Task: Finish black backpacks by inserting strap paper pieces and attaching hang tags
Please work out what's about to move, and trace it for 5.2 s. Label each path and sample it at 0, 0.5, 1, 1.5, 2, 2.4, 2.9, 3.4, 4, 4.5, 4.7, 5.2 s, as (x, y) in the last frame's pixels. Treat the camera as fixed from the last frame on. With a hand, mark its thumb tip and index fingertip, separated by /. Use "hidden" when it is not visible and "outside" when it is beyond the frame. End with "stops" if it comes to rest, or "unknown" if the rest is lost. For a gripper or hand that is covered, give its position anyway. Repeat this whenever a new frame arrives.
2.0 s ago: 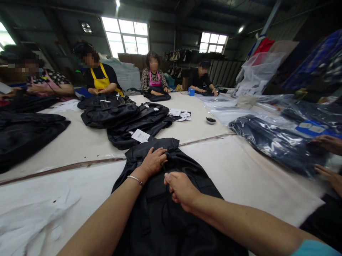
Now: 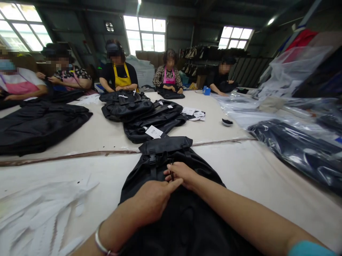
black backpack: (175, 205) (175, 197) (174, 193) (174, 193) (174, 193) (173, 194) (173, 192) stops
left hand: (168, 195)/(180, 181) (143, 154)/(144, 154) (150, 158)/(152, 156) (148, 154)/(150, 150) (144, 153)/(143, 153) (167, 174)/(173, 172) (170, 163)/(175, 154) (169, 160)/(171, 159) (168, 159)/(169, 159) (166, 157)/(166, 158) (165, 157)/(166, 157) (166, 161)/(171, 150)
right hand: (169, 166)/(168, 169) (189, 148)/(190, 147) (181, 151)/(179, 150) (180, 151)/(180, 146) (191, 145)/(189, 146) (174, 158)/(172, 162) (177, 167)/(179, 173) (184, 151)/(181, 152) (166, 145)/(163, 142) (168, 160)/(165, 160) (166, 163)/(165, 161) (170, 154)/(171, 161)

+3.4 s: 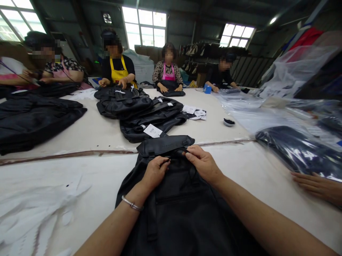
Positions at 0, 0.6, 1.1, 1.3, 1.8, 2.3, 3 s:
left hand: (169, 162)/(171, 162) (168, 161)/(169, 162) (165, 160)/(166, 160) (164, 159)/(165, 159) (166, 163)/(171, 152) (166, 162)/(166, 164) (165, 160)/(168, 161)
right hand: (187, 154)/(183, 155) (166, 147)/(163, 143) (168, 162)/(165, 163) (166, 166)/(165, 163) (170, 156)/(171, 163) (171, 159)/(169, 160) (174, 157)/(171, 154)

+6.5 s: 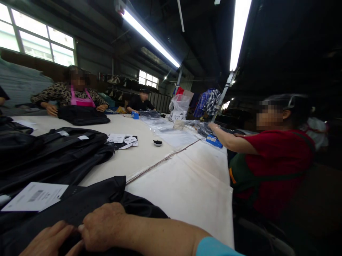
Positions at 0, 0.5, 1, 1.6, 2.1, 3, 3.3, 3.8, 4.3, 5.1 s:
black backpack: (102, 245) (102, 239) (93, 252) outside outside outside outside outside outside outside
right hand: (77, 234)/(88, 227) (74, 238)/(87, 230) (77, 235)/(88, 228) (76, 235)/(87, 230) (76, 236)/(87, 231) (76, 236)/(86, 231) (75, 236)/(85, 232) (75, 236)/(85, 232) (76, 236)/(86, 231) (83, 230)/(85, 236)

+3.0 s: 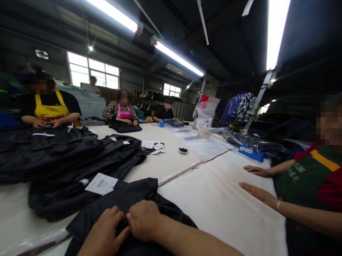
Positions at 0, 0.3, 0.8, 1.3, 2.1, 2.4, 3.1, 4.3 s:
black backpack: (136, 245) (136, 246) (136, 244) (136, 249) outside outside outside outside
left hand: (128, 225)/(124, 227) (127, 226)/(124, 227) (127, 225)/(124, 227) (128, 225)/(124, 227) (128, 227)/(126, 225) (126, 232)/(124, 226) (120, 229)/(122, 230) (124, 237)/(127, 222)
right hand: (128, 218)/(132, 217) (127, 217)/(132, 217) (127, 218)/(132, 218) (127, 218)/(132, 217) (131, 215)/(131, 221) (132, 213)/(129, 216) (128, 229)/(130, 224) (125, 217)/(133, 224)

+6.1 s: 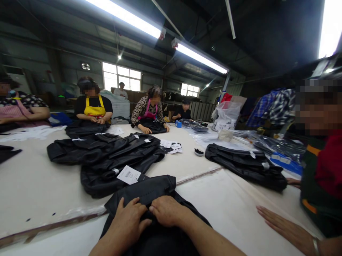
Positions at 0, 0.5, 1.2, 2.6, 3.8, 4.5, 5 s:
black backpack: (155, 240) (156, 242) outside (153, 242) outside stops
left hand: (148, 222)/(148, 216) (148, 220)/(148, 218) (148, 216)/(145, 219) (141, 219)/(148, 219) (141, 226)/(142, 212) (145, 220)/(142, 215) (145, 210)/(144, 208)
right hand: (150, 209)/(154, 211) (149, 214)/(149, 217) (152, 207)/(152, 210) (150, 211)/(148, 214) (154, 211)/(152, 209) (153, 218)/(147, 209) (148, 211)/(154, 214)

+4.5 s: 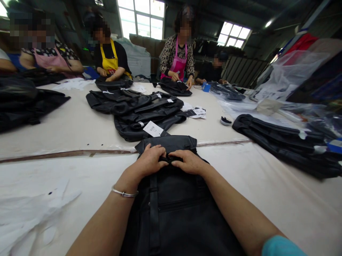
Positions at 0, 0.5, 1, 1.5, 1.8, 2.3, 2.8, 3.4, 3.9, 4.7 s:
left hand: (166, 164)/(164, 160) (166, 156)/(165, 155) (166, 160)/(165, 159) (168, 159)/(167, 157) (176, 173)/(173, 169) (176, 170)/(176, 164) (178, 172)/(176, 157) (178, 172)/(180, 157) (178, 172)/(180, 155) (178, 172)/(180, 154)
right hand: (173, 164)/(168, 156) (169, 158)/(173, 162) (167, 161)/(173, 158) (173, 158)/(175, 159) (173, 156)/(174, 156) (177, 153)/(172, 146) (197, 150)/(192, 150) (192, 154)/(192, 156) (195, 147)/(196, 151) (191, 152)/(192, 153)

